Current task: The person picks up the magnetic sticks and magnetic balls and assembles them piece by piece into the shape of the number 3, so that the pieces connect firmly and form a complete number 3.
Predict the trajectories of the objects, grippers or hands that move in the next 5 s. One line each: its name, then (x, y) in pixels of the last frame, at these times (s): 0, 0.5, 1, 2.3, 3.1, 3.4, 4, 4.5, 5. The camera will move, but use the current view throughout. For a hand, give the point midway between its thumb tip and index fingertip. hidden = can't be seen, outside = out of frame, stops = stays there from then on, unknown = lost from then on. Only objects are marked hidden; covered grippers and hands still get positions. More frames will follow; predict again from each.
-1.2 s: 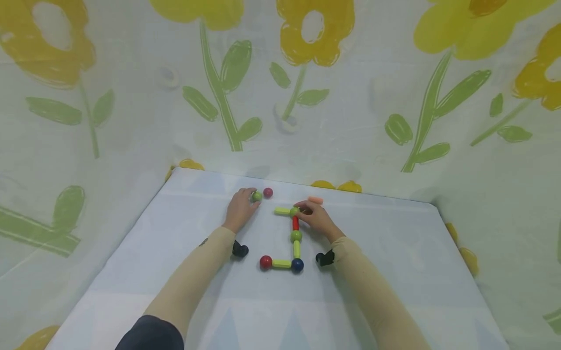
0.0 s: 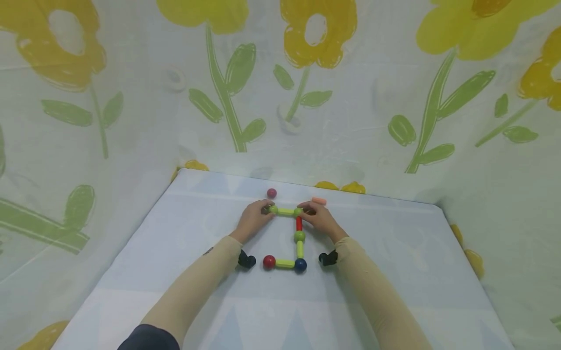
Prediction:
peach magnetic stick: (319, 200) (319, 200) (319, 200) (319, 203) (317, 224) (316, 229) (316, 230) (303, 225) (285, 232)
right hand: (297, 213) (297, 213) (298, 212) (317, 207) (316, 226) (316, 232) (316, 233) (301, 228) (284, 234)

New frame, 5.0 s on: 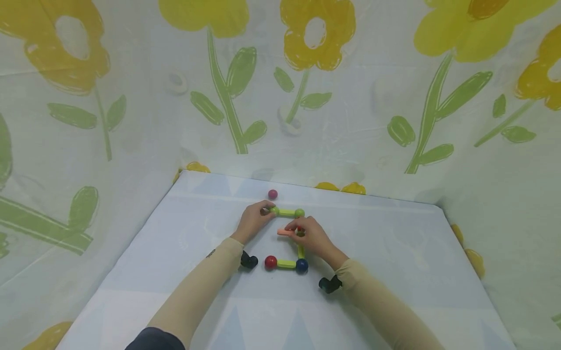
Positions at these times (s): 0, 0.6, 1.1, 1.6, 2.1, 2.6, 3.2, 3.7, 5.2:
left hand: (273, 211) (273, 211) (273, 211) (274, 211) (273, 211) (273, 209) (260, 202) (265, 198) (271, 195)
right hand: (285, 235) (285, 238) (286, 238) (295, 237) stops

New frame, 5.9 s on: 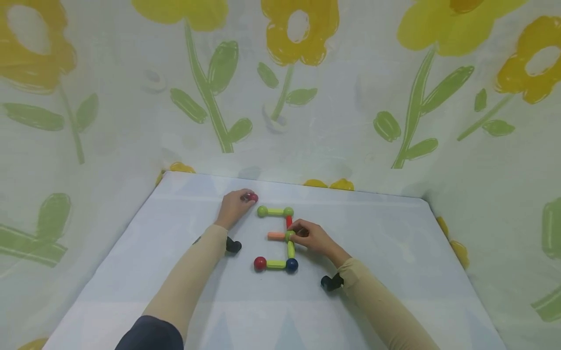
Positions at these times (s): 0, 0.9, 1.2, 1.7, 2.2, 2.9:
red magnetic ball: (253, 197) (251, 209) (251, 215) (255, 225) (261, 232) (263, 234)
left hand: (252, 198) (249, 211) (249, 217) (254, 228) (259, 235) (262, 236)

